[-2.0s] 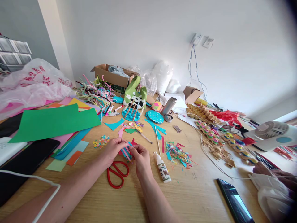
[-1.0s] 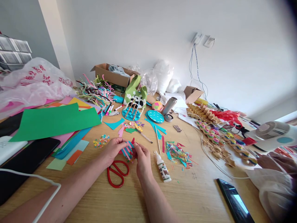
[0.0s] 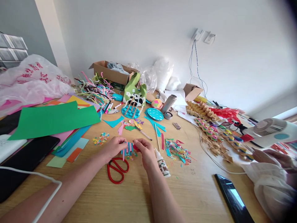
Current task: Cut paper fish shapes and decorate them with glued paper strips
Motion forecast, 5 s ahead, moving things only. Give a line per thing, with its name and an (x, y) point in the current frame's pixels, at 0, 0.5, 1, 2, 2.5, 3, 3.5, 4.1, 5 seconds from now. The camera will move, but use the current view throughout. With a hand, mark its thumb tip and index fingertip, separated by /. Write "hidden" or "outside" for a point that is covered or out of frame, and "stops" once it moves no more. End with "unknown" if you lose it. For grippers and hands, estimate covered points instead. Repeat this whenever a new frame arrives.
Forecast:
red paper fish with blue and pink stripes: (129, 148) (127, 152) (126, 152) (130, 145) (130, 146) (130, 140) (132, 140) (132, 140) (119, 133)
left hand: (130, 145)/(129, 148) (131, 150)/(129, 153) (131, 150)/(128, 152) (131, 146)/(130, 146) (130, 143)/(130, 146) (128, 138)/(128, 139) (129, 140)/(130, 140) (129, 141)/(129, 139) (121, 131)/(119, 130)
right hand: (134, 140)/(133, 143) (130, 148)/(131, 151) (129, 147)/(132, 152) (135, 141)/(135, 147) (135, 140)/(135, 145) (136, 140)/(137, 136) (137, 142)/(139, 135) (137, 142)/(139, 135) (118, 164)/(120, 165)

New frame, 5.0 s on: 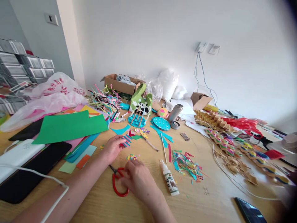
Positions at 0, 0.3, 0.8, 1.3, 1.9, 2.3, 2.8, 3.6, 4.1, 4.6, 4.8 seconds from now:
red paper fish with blue and pink stripes: (125, 142) (124, 140) (122, 133) (134, 148) (137, 147) (130, 146) (127, 142) stops
red-handled scissors: (119, 178) (118, 178) (134, 162) (148, 154) (152, 156) (146, 156) (134, 163) stops
left hand: (127, 140)/(125, 139) (125, 138)/(123, 137) (122, 133)/(120, 131) (129, 147)/(135, 149) (133, 144)/(136, 142) (132, 145)/(131, 144) (128, 142)/(126, 141) (131, 144)/(129, 142) stops
right hand: (123, 174)/(124, 175) (124, 182)/(122, 177) (131, 165)/(131, 164) (145, 148)/(144, 154) (143, 151)/(147, 152) (140, 150)/(142, 152) (129, 154)/(129, 164) (129, 154)/(127, 164) stops

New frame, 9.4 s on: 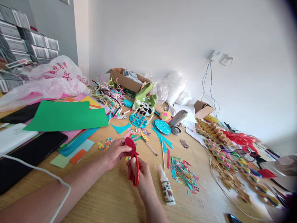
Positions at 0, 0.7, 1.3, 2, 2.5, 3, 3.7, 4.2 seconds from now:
left hand: (134, 149)/(132, 146) (134, 148)/(132, 146) (130, 143)/(128, 142) (132, 148)/(131, 148) stops

